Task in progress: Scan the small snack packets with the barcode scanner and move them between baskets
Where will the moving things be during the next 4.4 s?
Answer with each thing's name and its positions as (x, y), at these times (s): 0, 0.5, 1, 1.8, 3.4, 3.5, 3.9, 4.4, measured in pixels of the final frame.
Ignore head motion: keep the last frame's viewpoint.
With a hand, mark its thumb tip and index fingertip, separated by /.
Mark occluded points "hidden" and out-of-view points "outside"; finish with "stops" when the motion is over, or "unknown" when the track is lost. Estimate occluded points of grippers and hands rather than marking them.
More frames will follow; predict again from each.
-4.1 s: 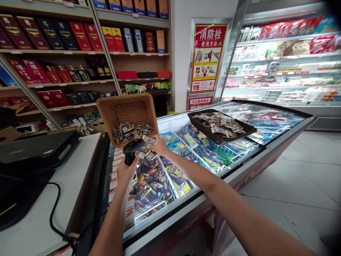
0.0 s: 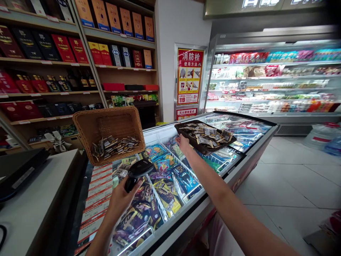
black handheld barcode scanner: (139, 170) (138, 170) (139, 170) (123, 166) (124, 165) (116, 165) (108, 167) (132, 168)
small snack packet: hidden hidden hidden hidden hidden hidden (125, 169) (159, 149)
left hand: (141, 181)/(137, 183) (142, 181)/(137, 183) (142, 181)/(137, 185) (132, 175)/(125, 181) (131, 177)/(123, 183) (126, 175)/(118, 181) (120, 172)/(114, 178) (139, 180)/(131, 184)
right hand: (181, 132)/(181, 134) (192, 136)/(190, 136) (193, 142)/(192, 141) (145, 159)/(152, 153) (161, 145)/(162, 143) (153, 150)/(155, 150) (125, 178)/(133, 171) (161, 147)/(164, 148)

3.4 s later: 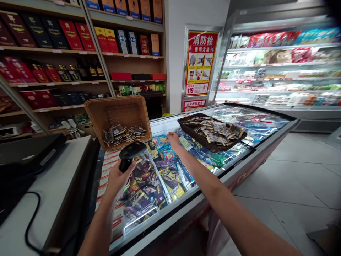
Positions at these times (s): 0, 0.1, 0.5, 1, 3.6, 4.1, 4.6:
black handheld barcode scanner: (131, 151) (124, 151) (117, 152) (139, 155) (137, 155) (118, 153) (121, 154)
small snack packet: hidden hidden (132, 155) (164, 138) hidden hidden hidden
left hand: (138, 162)/(130, 167) (133, 160)/(126, 165) (128, 157)/(122, 162) (145, 165)/(138, 169) (145, 166)/(136, 170) (128, 159)/(122, 166) (130, 159)/(124, 167)
right hand: (166, 135)/(167, 134) (158, 140)/(160, 140) (132, 164)/(139, 158) (166, 137)/(169, 138) unknown

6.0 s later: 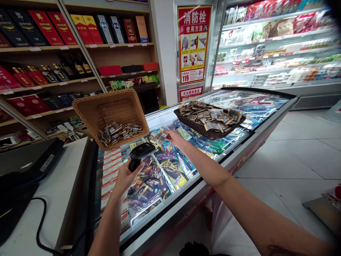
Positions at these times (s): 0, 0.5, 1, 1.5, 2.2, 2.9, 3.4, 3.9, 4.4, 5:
black handheld barcode scanner: (141, 152) (138, 151) (140, 152) (139, 151) (120, 153) (127, 151) (140, 153) (140, 153) (140, 153) (120, 152)
small snack packet: (161, 135) (181, 113) hidden hidden hidden hidden hidden hidden hidden hidden
small snack packet: hidden hidden hidden hidden hidden (153, 137) (159, 135) (169, 120) hidden hidden
left hand: (148, 164)/(139, 166) (145, 163)/(137, 166) (146, 164)/(139, 168) (145, 162)/(138, 166) (130, 158)/(126, 163) (136, 158)/(131, 163) (148, 164)/(140, 167) (146, 164)/(140, 167) (147, 164)/(140, 167) (130, 157)/(127, 165)
right hand: (162, 131)/(165, 131) (180, 115)/(182, 113) (213, 112)/(212, 111) (199, 104)/(200, 104) (138, 133)/(135, 130) (159, 136)/(154, 136) (165, 131)/(164, 131) (177, 121)/(175, 118) (169, 128)/(171, 122) (134, 131)/(134, 130)

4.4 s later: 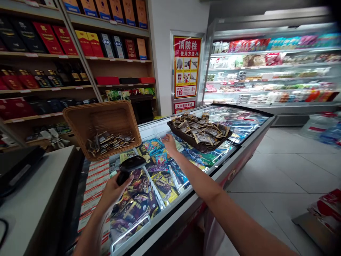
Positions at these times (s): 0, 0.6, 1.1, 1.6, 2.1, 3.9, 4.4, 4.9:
black handheld barcode scanner: (131, 166) (110, 163) (114, 163) (104, 163) (110, 162) (101, 164) (104, 164) (108, 163)
small snack packet: hidden hidden hidden (126, 144) (136, 145) hidden hidden hidden
left hand: (136, 177)/(129, 181) (120, 170)/(115, 178) (122, 170)/(118, 177) (110, 171)/(106, 176) (114, 171)/(109, 174) (107, 172)/(103, 177) unknown
right hand: (162, 140)/(164, 134) (126, 141)/(126, 141) (131, 139)/(131, 138) (131, 139)/(129, 141) (144, 144)/(146, 145) (155, 137)/(157, 135) unknown

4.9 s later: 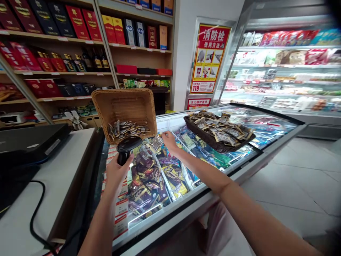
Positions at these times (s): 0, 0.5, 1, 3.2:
black handheld barcode scanner: (128, 146) (145, 150) (144, 150) (127, 145)
small snack packet: (158, 139) (170, 139) (171, 138) hidden
left hand: (136, 155)/(131, 159) (150, 164)/(140, 167) (150, 163)/(140, 166) (136, 153)/(129, 158)
right hand: (161, 134)/(163, 136) (175, 133)/(176, 136) (176, 133)/(176, 135) (164, 133)/(167, 138)

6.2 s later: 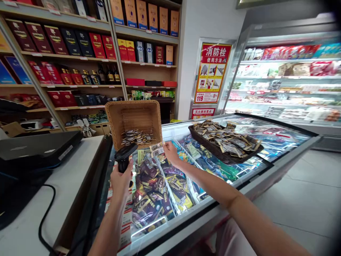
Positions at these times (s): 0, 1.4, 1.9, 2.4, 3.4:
black handheld barcode scanner: hidden (153, 158) (143, 154) (130, 155) (129, 154)
small snack packet: (157, 149) (179, 146) (196, 125) hidden hidden
right hand: (162, 144)/(163, 145) (184, 140)/(184, 143) (200, 126)/(199, 125) (152, 142)/(149, 140) (158, 145)/(158, 142)

